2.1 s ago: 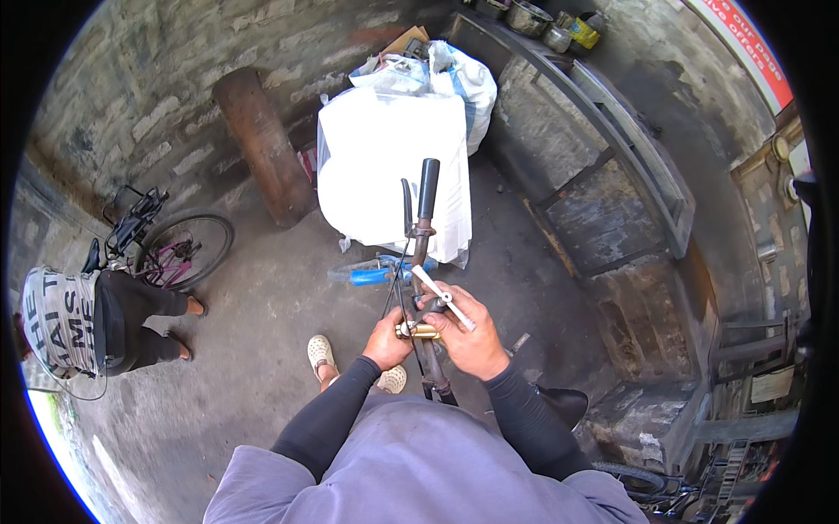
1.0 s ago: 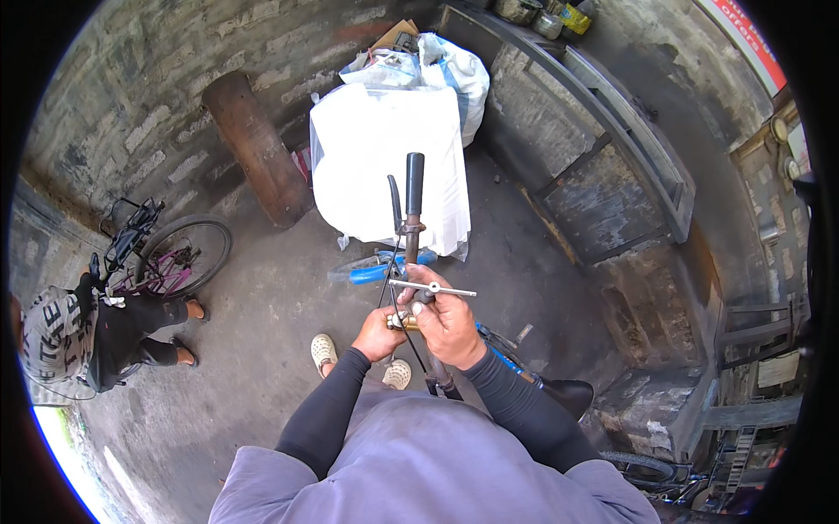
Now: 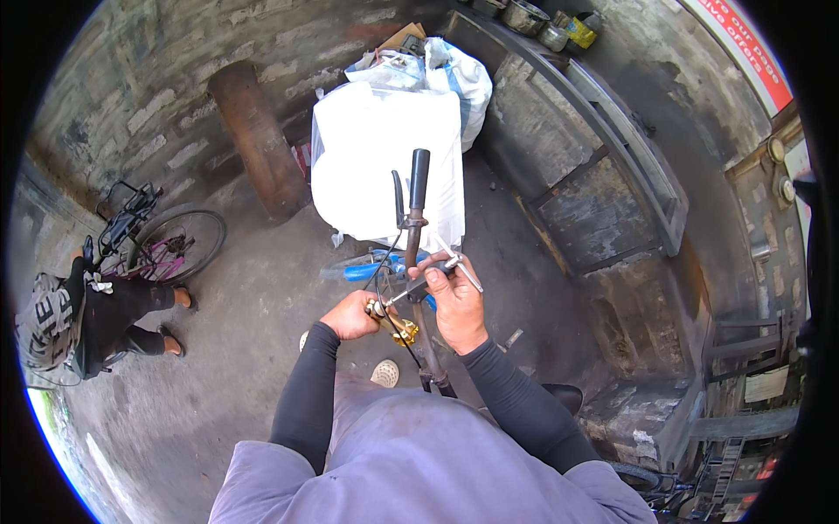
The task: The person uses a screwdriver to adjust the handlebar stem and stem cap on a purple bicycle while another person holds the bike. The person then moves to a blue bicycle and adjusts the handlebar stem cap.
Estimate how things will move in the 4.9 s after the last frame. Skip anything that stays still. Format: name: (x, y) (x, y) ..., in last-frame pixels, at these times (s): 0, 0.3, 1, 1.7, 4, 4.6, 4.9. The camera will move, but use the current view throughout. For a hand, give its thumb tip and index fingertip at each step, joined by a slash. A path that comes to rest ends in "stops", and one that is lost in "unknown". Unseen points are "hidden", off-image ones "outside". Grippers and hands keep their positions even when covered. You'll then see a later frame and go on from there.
silver T-handle wrench: (451, 263) (450, 287) (490, 276) (295, 383) (106, 253) (101, 231) (105, 222)
gold handlebar stem: (393, 324) (384, 335) (380, 335) (290, 384) (120, 275) (114, 257) (117, 248)
stem cap with bolt: (376, 308) (373, 319) (363, 322) hidden (111, 267) (106, 249) (109, 240)
left hand: (374, 326)/(392, 316) (364, 336)/(382, 326) (360, 344)/(378, 329) (307, 393)/(307, 379) (123, 272)/(125, 265) (115, 251)/(117, 248) (119, 240)/(120, 238)
right hand: (430, 273)/(430, 260) (439, 297)/(436, 272) (482, 267)/(471, 262) (301, 390)/(296, 381) (107, 259)/(101, 258) (102, 238)/(96, 240) (104, 230)/(100, 233)

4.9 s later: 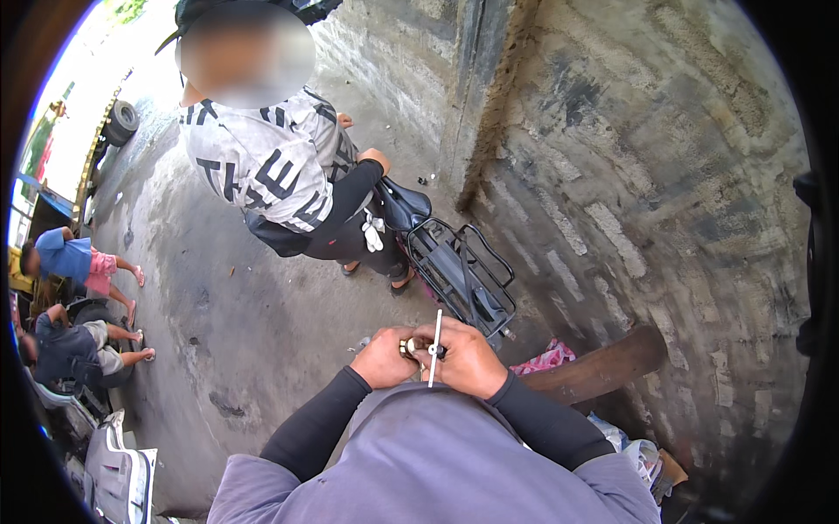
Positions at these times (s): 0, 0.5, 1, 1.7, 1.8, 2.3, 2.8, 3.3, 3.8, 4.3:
silver T-handle wrench: (434, 350) (443, 339) (445, 328) (443, 339) (439, 342) (430, 351) (407, 382) (406, 374) (451, 329) (513, 301)
gold handlebar stem: (406, 347) (414, 340) (416, 334) (413, 342) (415, 342) (404, 350) (384, 365) (378, 361) (419, 328) (474, 302)
stem cap with bolt: (412, 345) (420, 336) (422, 328) (419, 338) (420, 337) (409, 346) (388, 367) (381, 363) (429, 325) (484, 296)
left hand: (418, 355)/(423, 346) (423, 347)/(426, 332) (425, 341)/(428, 330) (429, 353)/(425, 340) (429, 351)/(425, 339) (417, 361)/(415, 348) (396, 377)/(399, 364) (388, 372)/(392, 359) (434, 337)/(435, 326) (492, 306)/(486, 298)
right hand: (419, 355)/(417, 339) (428, 341)/(425, 330) (432, 334)/(428, 322) (428, 347)/(426, 333) (427, 347)/(426, 333) (413, 359)/(411, 342) (387, 386)/(387, 369) (384, 375)/(381, 363) (441, 331)/(438, 317) (501, 304)/(491, 293)

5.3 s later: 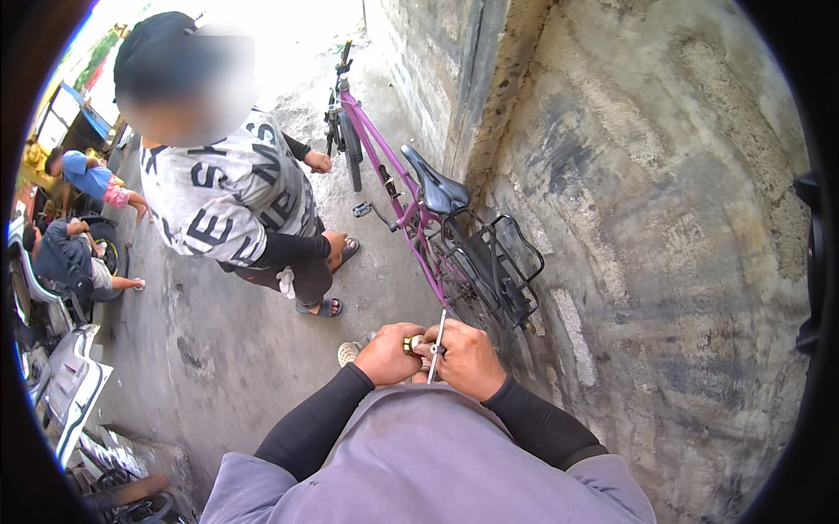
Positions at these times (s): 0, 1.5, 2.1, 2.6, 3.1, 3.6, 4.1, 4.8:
silver T-handle wrench: (437, 348) (417, 339) (388, 344) (369, 342) (376, 342) (388, 341) (409, 325) (439, 302)
gold handlebar stem: (410, 346) (395, 342) (372, 342) (361, 342) (372, 343) (382, 359) (371, 375) (393, 365)
bicycle fork with rusty steerer tube: hidden hidden hidden hidden hidden hidden (350, 373) (372, 363)
stem cap with bolt: (417, 342) (384, 340) (350, 345) (334, 345) (402, 302) (454, 268) (490, 244) hidden
left hand: (424, 354)/(427, 341) (406, 347)/(407, 336) (384, 347)/(387, 331) (373, 348)/(370, 332) (380, 346)/(375, 318) (384, 371)/(382, 359) (356, 387)/(369, 371) (381, 372)/(373, 342)
right hand: (425, 352)/(424, 337) (404, 351)/(399, 334) (376, 351)/(369, 333) (360, 351)/(348, 331) (375, 348)/(366, 335) (375, 360)/(371, 340) (486, 251)/(494, 246) (418, 329)/(423, 307)

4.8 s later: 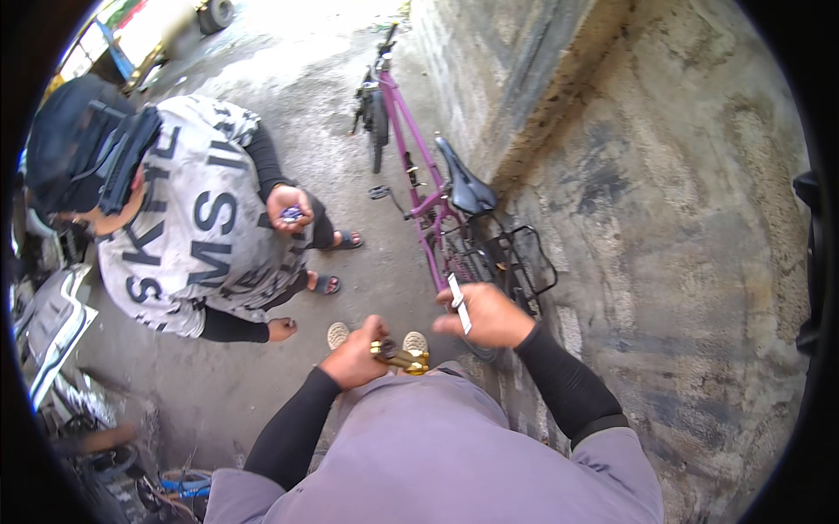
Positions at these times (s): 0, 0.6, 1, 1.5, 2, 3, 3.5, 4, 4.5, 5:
silver T-handle wrench: (459, 303) (411, 334) (380, 347) (349, 374) (331, 358) (392, 329) (453, 323) (475, 363) (477, 384) (482, 351)
gold handlebar stem: (400, 358) (368, 334) (342, 350) (321, 373) (310, 348) (368, 309) (424, 298) (452, 337) (459, 356) (460, 321)
bicycle fork with rusty steerer tube: (379, 354) (338, 336) (321, 363) (308, 390) (322, 365) (353, 313) (386, 304) (412, 328) (426, 342) (426, 315)
left hand: (387, 364)/(383, 332) (354, 346)/(349, 323) (328, 372)/(318, 338) (303, 386)/(271, 367) (290, 327)/(259, 340) (364, 258)/(333, 267) (382, 271)/(393, 283) (502, 265)/(503, 247) (486, 258)/(491, 238) (441, 321)/(430, 306)
right hand: (436, 327)/(441, 305) (386, 366)/(373, 315) (356, 370)/(350, 340) (331, 389)/(328, 363) (315, 370)/(329, 346) (373, 334)/(386, 310) (421, 325)/(436, 304) (446, 359)/(461, 339) (453, 377)/(471, 357) (452, 345)/(468, 329)

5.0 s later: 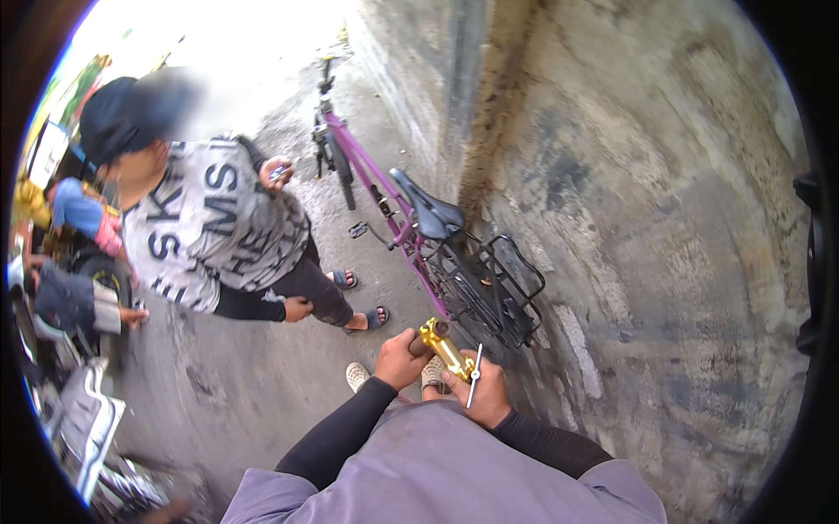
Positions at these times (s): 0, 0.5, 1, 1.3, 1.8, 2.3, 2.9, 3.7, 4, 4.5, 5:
silver T-handle wrench: (475, 375) (461, 354) (464, 370) (463, 376) (459, 380) (465, 373) (489, 369) (482, 365) (507, 354) (513, 347) (509, 347)
gold handlebar stem: (447, 350) (425, 332) (429, 356) (428, 362) (426, 373) (427, 362) (449, 359) (449, 338) (465, 340) stops
bicycle fork with rusty steerer tube: (417, 347) (398, 336) (394, 353) (396, 358) (393, 369) (396, 361) (408, 362) (411, 341) (419, 348) (418, 354) (410, 356)
left hand: (433, 350)/(419, 337) (412, 334)/(399, 330) (416, 361)/(409, 354) (414, 364)/(412, 353) (412, 373)/(410, 359) (417, 366)/(415, 358) (427, 371)/(415, 365) (424, 343)/(405, 343) (434, 364)/(417, 358) (429, 381)/(412, 377) (424, 381)/(406, 375)
right hand: (443, 375)/(457, 355) (425, 360)/(437, 340) (434, 382)/(442, 353) (434, 387)/(443, 359) (430, 395)/(435, 366) (436, 389)/(441, 358) (454, 388)/(457, 353) (448, 365)/(459, 349) (466, 369)/(473, 341) (474, 368)/(476, 336) (470, 368)/(472, 334)

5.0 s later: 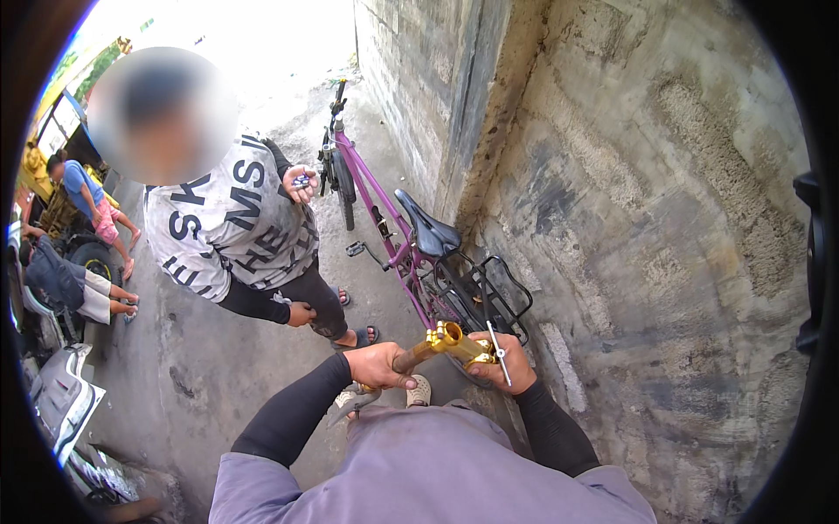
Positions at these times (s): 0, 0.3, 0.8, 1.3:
silver T-handle wrench: (499, 352) (481, 366) (547, 344) (492, 371)
gold handlebar stem: (463, 346) (448, 340) (511, 325) (452, 356)
bicycle fork with rusty steerer tube: (406, 360) (405, 345) (362, 333) (322, 300)
left hand: (418, 384)/(401, 379) (419, 353)/(400, 352) (377, 350)/(365, 353) (343, 301)/(335, 309)
right hand: (463, 369)/(466, 340) (446, 363)/(459, 347) (516, 352)/(507, 332) (458, 380)/(456, 359)

